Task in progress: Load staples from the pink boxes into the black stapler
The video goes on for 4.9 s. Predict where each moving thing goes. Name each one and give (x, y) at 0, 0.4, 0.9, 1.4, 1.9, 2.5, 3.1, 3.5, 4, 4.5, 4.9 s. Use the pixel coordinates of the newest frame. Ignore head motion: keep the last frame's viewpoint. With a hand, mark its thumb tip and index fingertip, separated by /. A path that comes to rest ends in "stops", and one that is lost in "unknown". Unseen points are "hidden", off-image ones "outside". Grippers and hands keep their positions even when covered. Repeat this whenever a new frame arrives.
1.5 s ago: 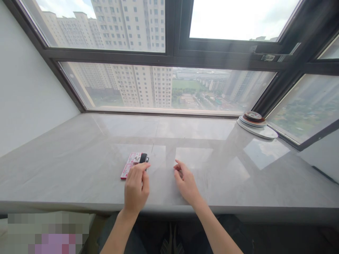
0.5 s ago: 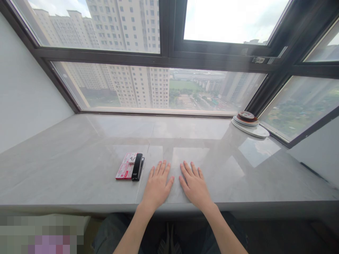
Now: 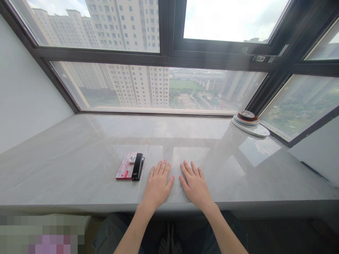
black stapler: (138, 167) (138, 167) (138, 167) (138, 167) (138, 167) (134, 164) (176, 168) (181, 163) stops
pink staple box: (130, 172) (130, 172) (130, 172) (130, 172) (130, 172) (130, 172) (130, 172) (130, 172) (138, 173) (178, 180) (183, 179)
left hand: (173, 177)/(172, 164) (173, 178)/(172, 164) (173, 179)/(172, 166) (173, 181)/(171, 168) (174, 181)/(172, 167) (163, 208)/(169, 194) (174, 190)/(176, 175) (170, 179)/(170, 167) (138, 179)/(137, 170) (176, 187)/(178, 173) (174, 186)/(176, 173)
right hand: (182, 177)/(181, 164) (183, 177)/(181, 164) (183, 178)/(182, 165) (179, 181)/(182, 166) (179, 181)/(182, 166) (131, 167)/(141, 151) (174, 172)/(173, 163) (196, 154)/(190, 151) (203, 175)/(200, 173) (184, 176)/(186, 183) (187, 175)/(187, 175)

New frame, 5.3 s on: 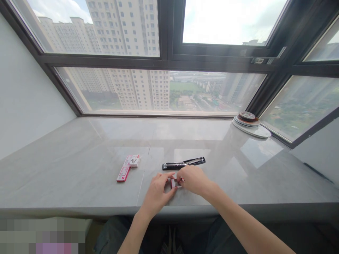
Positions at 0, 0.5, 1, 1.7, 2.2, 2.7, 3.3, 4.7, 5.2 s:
black stapler: (184, 164) (184, 164) (184, 164) (188, 169) (188, 169) (189, 170) (176, 173) (182, 176) (182, 177)
pink staple box: (177, 182) (184, 180) (171, 190) stops
silver strip of staples: hidden (183, 178) (179, 179) (174, 173) (175, 173) hidden hidden hidden hidden
left hand: (174, 188)/(176, 174) (175, 187)/(176, 174) (176, 182)/(178, 177) (172, 179)/(171, 175) stops
right hand: (183, 181)/(180, 183) (192, 177)/(191, 177) (183, 186)/(183, 179) (176, 172)/(175, 173) (180, 171)/(179, 172) (202, 169)/(200, 170) (179, 174)/(180, 173) (189, 174)/(186, 171) (189, 176)/(186, 171)

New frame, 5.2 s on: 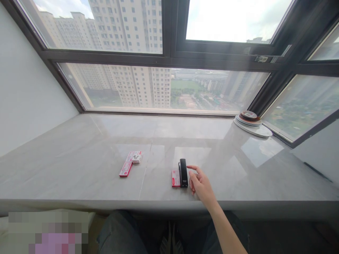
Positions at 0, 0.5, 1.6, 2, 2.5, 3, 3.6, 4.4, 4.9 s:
pink staple box: (126, 169) hidden (178, 178) (177, 179) (177, 179) (177, 179) (177, 179) (175, 182) (176, 182)
pink staple box: (130, 157) (130, 157) (130, 157) (129, 158) (134, 177) (177, 177) stops
small white printed box: (137, 157) (137, 157) (137, 157) (137, 157) (137, 157) (137, 157) (137, 157) (174, 163) (175, 163)
right hand: (191, 172)/(187, 168) (190, 172)/(187, 168) (190, 173)/(187, 169) (190, 172)/(187, 168) (189, 171)/(186, 168) (188, 172)/(186, 169) (189, 177)/(189, 169) (178, 189)/(178, 170) (180, 188)/(179, 171)

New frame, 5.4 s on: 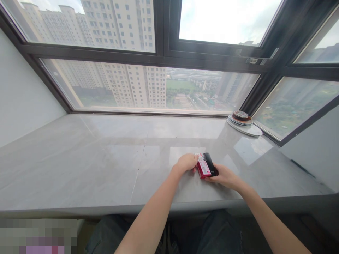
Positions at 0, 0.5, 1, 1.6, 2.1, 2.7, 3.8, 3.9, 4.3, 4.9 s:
black stapler: (210, 164) (218, 164) stops
pink staple box: (203, 174) (210, 173) stops
pink staple box: (203, 171) (210, 171) stops
pink staple box: (204, 168) (212, 167) stops
small white printed box: (200, 158) (208, 157) stops
left hand: (200, 156)/(197, 168) (202, 156)/(202, 168) (163, 173)/(166, 167) (162, 177)/(161, 163) (162, 177)/(161, 164) unknown
right hand: (208, 179)/(205, 170) (217, 178)/(217, 163) (192, 187)/(192, 189) (176, 178)/(177, 164) unknown

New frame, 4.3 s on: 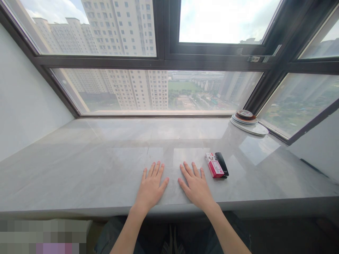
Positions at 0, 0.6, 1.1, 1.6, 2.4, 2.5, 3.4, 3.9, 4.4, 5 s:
black stapler: (222, 164) (222, 164) (222, 164) (222, 164) (222, 164) (222, 164) (192, 168) (190, 176) (189, 178) (188, 178)
pink staple box: (214, 174) (214, 174) (214, 174) (214, 174) (214, 174) (214, 174) (185, 179) (163, 181) (162, 177) (167, 175)
pink staple box: (214, 171) (214, 171) (214, 171) (214, 171) (214, 171) (214, 171) (185, 176) (164, 177) (148, 164) (147, 164)
pink staple box: (217, 167) (217, 167) (217, 167) (217, 167) (217, 167) (217, 167) (186, 171) (163, 173) (141, 164) (133, 181)
small white printed box: (211, 157) (211, 157) (211, 157) (211, 157) (211, 157) (211, 157) (185, 160) (169, 154) stops

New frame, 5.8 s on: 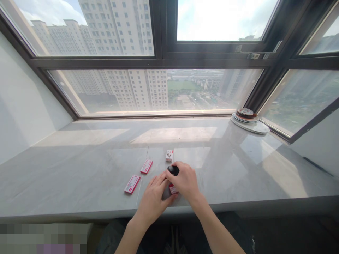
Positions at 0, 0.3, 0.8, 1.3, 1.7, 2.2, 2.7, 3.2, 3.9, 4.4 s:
black stapler: (173, 171) (187, 172) (188, 172) (188, 171) (188, 171) (189, 172) (188, 173) (188, 173) (188, 173) (174, 171)
left hand: (174, 195)/(175, 178) (171, 193)/(172, 181) (172, 193)/(172, 185) (171, 192)/(172, 184) (171, 192)/(172, 184) (170, 192)/(173, 181) (168, 193)/(169, 185) (168, 182)/(165, 190) (173, 186)/(173, 181) (175, 186)/(174, 184)
right hand: (170, 168)/(173, 168) (211, 162)/(201, 164) (184, 181)/(187, 189) (176, 176)/(174, 175) (174, 174)/(173, 177) (168, 174)/(166, 175) (180, 188)/(179, 189) (188, 183)/(190, 190) (200, 178)/(202, 176) (172, 174)/(177, 172)

